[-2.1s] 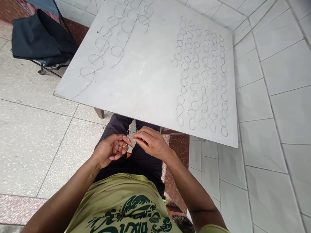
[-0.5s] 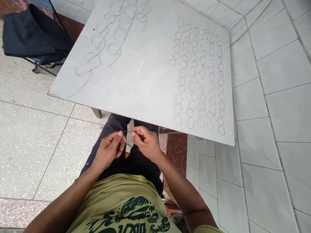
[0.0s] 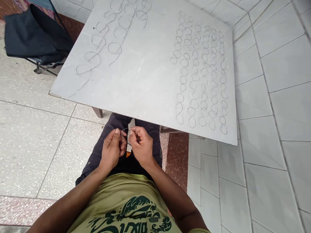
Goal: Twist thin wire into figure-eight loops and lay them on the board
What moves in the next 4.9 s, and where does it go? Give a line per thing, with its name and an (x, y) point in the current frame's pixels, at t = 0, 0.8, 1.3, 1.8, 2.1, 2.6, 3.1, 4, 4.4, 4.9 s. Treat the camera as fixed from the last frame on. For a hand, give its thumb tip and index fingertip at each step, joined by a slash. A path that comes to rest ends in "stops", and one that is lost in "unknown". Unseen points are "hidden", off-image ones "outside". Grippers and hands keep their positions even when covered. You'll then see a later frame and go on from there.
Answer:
left hand: (121, 130)/(125, 135) (117, 127)/(122, 138) (121, 131)/(124, 138) (120, 130)/(125, 138) (129, 136)/(126, 138) (131, 142)/(128, 146) (131, 147)/(127, 139) (127, 153)/(126, 147) (125, 142)/(127, 141) (126, 141)/(127, 143)
right hand: (132, 133)/(131, 131) (129, 134)/(128, 132) (131, 133)/(131, 132) (130, 132)/(130, 131) (130, 132)/(130, 132) (134, 136)/(131, 134) (135, 136)/(132, 135) (136, 135)/(134, 134) (129, 138)/(128, 137) (129, 138)/(126, 138)

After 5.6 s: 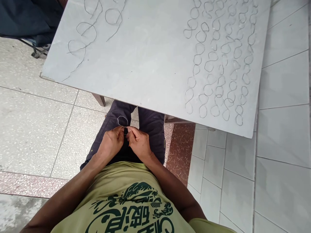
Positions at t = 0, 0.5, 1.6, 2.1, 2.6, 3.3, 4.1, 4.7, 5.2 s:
thin wire loop: (124, 126) (122, 130) (126, 126) (143, 119) (194, 36) (194, 38) stops
thin wire loop: (114, 17) (114, 17) (114, 17) (114, 17) (114, 17) (114, 17) (114, 17) (105, 23) (136, 65)
left hand: (124, 131)/(125, 136) (116, 116)/(127, 120) (125, 127)/(125, 131) (142, 117)/(138, 120) (187, 39)/(179, 39) (184, 62)/(186, 48) (188, 60)/(186, 34) (130, 52)/(118, 22) (140, 98)/(136, 75)
right hand: (129, 131)/(124, 129) (128, 132)/(123, 132) (131, 131)/(126, 130) (147, 125)/(139, 125) (137, 137)/(133, 140) (129, 140)/(129, 141) (129, 141)/(129, 142) (129, 141)/(127, 142) (133, 140)/(130, 142)

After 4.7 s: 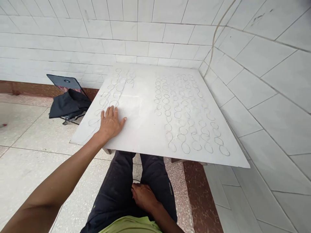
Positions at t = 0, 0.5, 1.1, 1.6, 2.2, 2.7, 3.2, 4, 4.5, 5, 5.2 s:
thin wire loop: (113, 108) (130, 125) (133, 140) (136, 147) (139, 150) (137, 157) (137, 158) (142, 153) (139, 156) (140, 160) (139, 161)
left hand: (126, 120)/(119, 108) (134, 147)/(130, 131) (120, 155)/(131, 148) (124, 157)/(133, 153) (136, 158)/(136, 152) (138, 160)/(137, 156) (135, 157)/(135, 155) (140, 153)/(141, 152) (138, 154)/(139, 154) (140, 160)/(141, 160) (141, 160)/(141, 160)
right hand: (133, 190)/(133, 192) (136, 187)/(133, 190) (136, 152)/(134, 142) (141, 154)/(136, 152) (141, 155)/(141, 157) (142, 159)/(139, 160) (140, 161)/(138, 162) (146, 155)/(145, 157) (144, 158)/(140, 162) (142, 162)/(142, 169) (143, 161)/(143, 170)

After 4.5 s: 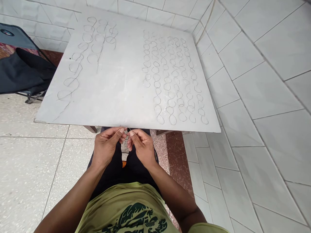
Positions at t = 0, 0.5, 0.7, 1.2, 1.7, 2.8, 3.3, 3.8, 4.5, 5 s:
thin wire loop: (126, 131) (127, 135) (126, 136) (123, 142) (122, 142) (123, 162) (125, 167) (125, 162) (125, 161) (128, 159)
left hand: (124, 129)/(126, 129) (128, 135)/(128, 135) (128, 135)/(128, 135) (126, 140)/(125, 143) (124, 141)/(124, 141) (128, 161)/(127, 167) (128, 170)/(127, 176) (126, 168)/(125, 175) (125, 165)/(123, 170) (125, 166)/(123, 172)
right hand: (131, 132)/(127, 137) (129, 136)/(129, 143) (131, 135)/(131, 144) (129, 142)/(131, 151) (128, 145)/(128, 152) (124, 154)/(121, 151) (123, 146)/(126, 146) (126, 157)/(122, 154) (124, 149)/(120, 148) (124, 155)/(119, 154)

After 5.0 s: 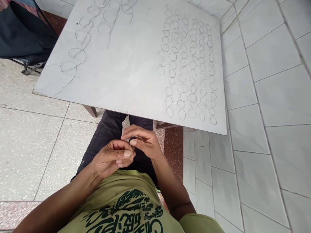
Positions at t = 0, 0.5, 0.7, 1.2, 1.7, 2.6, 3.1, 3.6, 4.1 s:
thin wire loop: (134, 146) (133, 150) (131, 152) (132, 145) (129, 144) (128, 146) (129, 141) (128, 139) (127, 136)
left hand: (131, 153)/(128, 159) (131, 154)/(130, 160) (133, 151)/(134, 156) (134, 146)/(131, 153) (132, 145)/(131, 150) (131, 149)/(128, 153) (129, 145)/(127, 150) (127, 142)/(126, 146) (125, 141)/(126, 145)
right hand: (130, 142)/(124, 140) (129, 147)/(130, 145) (129, 142)/(129, 141) (134, 139)/(129, 133) (137, 135)/(129, 127) (136, 138)/(127, 139) (137, 133)/(133, 135) (135, 134)/(132, 134) (132, 131)/(130, 136)

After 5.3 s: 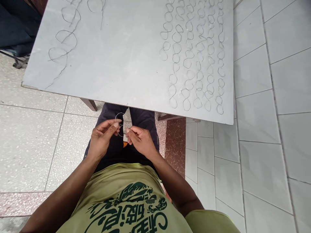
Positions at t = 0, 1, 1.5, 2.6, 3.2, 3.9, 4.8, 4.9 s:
thin wire loop: (121, 125) (124, 133) (125, 136) (126, 119) (162, 63) (160, 69) stops
left hand: (119, 125)/(121, 121) (117, 125)/(117, 135) (122, 127)/(111, 137) (123, 112)/(126, 121) (166, 54)/(158, 64) (144, 79)/(141, 81) (162, 165)/(193, 162) (116, 118)/(126, 105)
right hand: (126, 130)/(128, 139) (131, 132)/(137, 140) (130, 133)/(134, 141) (138, 120)/(136, 129) (138, 131)/(136, 140) (131, 137)/(130, 143) unknown

